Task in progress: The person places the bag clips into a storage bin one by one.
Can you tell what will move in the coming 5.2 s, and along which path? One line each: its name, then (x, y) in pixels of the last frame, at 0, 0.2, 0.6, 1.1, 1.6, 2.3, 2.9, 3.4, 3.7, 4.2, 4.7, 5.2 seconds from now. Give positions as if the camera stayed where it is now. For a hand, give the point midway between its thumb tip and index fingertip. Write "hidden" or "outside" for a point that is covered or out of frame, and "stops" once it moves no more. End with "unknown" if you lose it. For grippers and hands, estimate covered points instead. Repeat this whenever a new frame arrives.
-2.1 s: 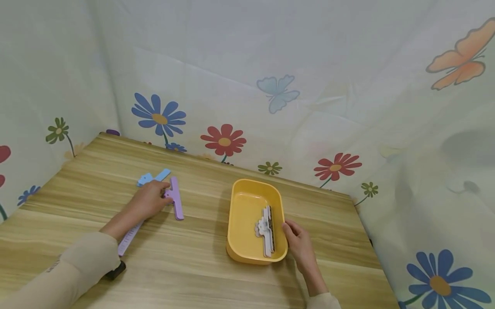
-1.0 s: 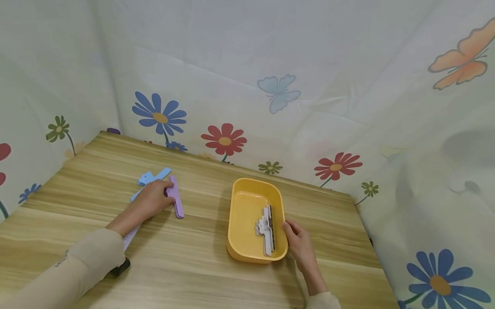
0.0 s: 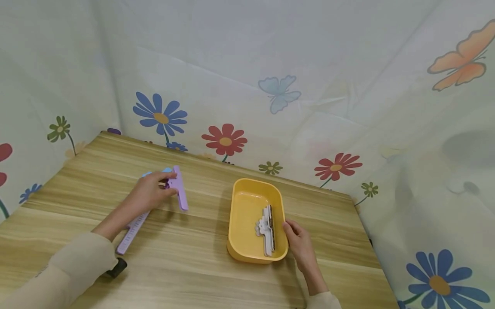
plain purple bag clip: (179, 186) (181, 184) (184, 177) (187, 177) (191, 178) (204, 183) (219, 190) (232, 198) (239, 201) (245, 206) (252, 208) (256, 212)

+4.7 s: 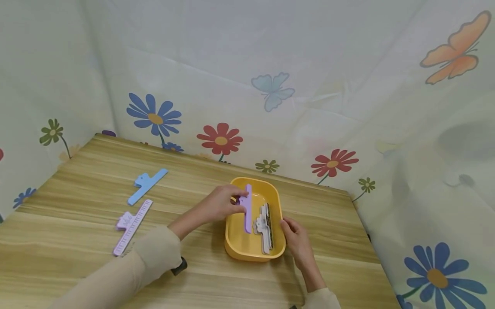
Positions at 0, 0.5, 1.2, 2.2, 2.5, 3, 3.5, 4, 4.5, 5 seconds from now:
plain purple bag clip: (247, 207) (252, 210) (253, 217) (250, 226) (250, 227) (248, 227) (247, 223) stops
left hand: (243, 201) (248, 204) (250, 209) (251, 213) (251, 214) (251, 212) (255, 207) (246, 202) (229, 198) (207, 189)

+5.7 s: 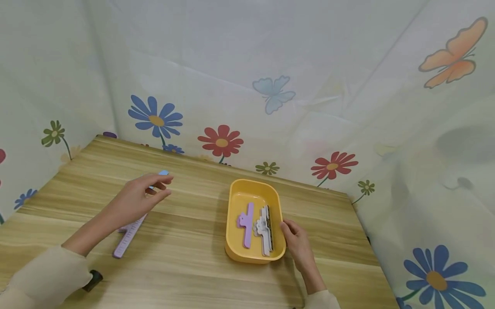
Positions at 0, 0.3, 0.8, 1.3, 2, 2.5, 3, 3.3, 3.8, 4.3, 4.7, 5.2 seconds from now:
lavender bag clip with lettering: (131, 229) (131, 229) (131, 229) (131, 229) (131, 229) (133, 227) (133, 227) (135, 225) (141, 219) (146, 215) (151, 213) (161, 212)
left hand: (169, 185) (156, 184) (139, 188) (131, 199) (130, 212) (131, 218) (131, 218) (133, 216) (139, 210) (143, 208) (148, 206) (157, 204)

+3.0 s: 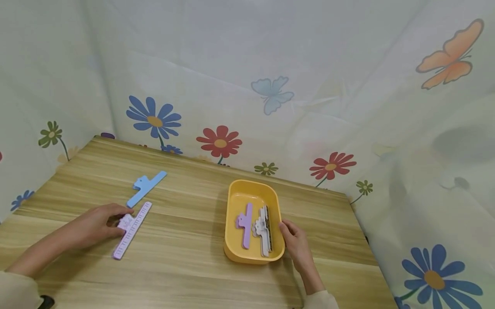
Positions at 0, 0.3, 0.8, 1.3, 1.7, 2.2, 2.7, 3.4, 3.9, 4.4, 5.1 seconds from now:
lavender bag clip with lettering: (131, 228) (133, 227) (140, 220) (145, 216) (150, 214) (160, 213) (170, 211) (196, 210) (212, 212) (223, 213) (237, 214)
left hand: (130, 220) (132, 217) (137, 211) (142, 209) (146, 207) (155, 205) (165, 203) (189, 203) (206, 205) (218, 206) (231, 205)

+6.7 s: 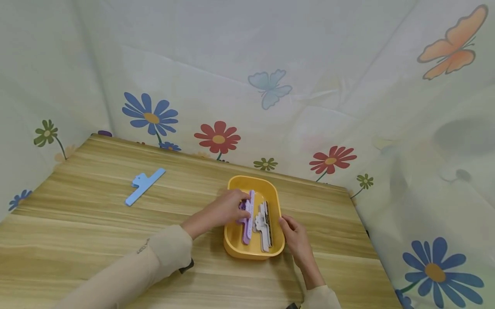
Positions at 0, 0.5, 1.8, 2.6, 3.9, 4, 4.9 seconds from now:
left hand: (247, 206) (248, 209) (252, 206) (248, 196) (212, 179) (207, 177) (166, 166)

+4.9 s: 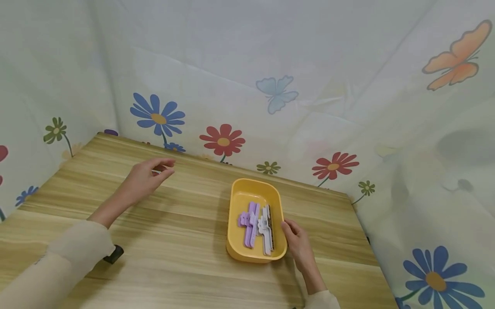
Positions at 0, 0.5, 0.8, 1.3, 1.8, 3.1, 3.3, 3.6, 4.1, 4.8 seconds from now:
light blue bag clip: (150, 185) (150, 185) (150, 185) (150, 185) (150, 185) (150, 185) (152, 185) (152, 184) (155, 186) (159, 179)
left hand: (172, 166) (159, 161) (153, 160) (146, 163) (145, 168) (147, 177) (148, 177) (148, 178) (151, 178) (154, 171)

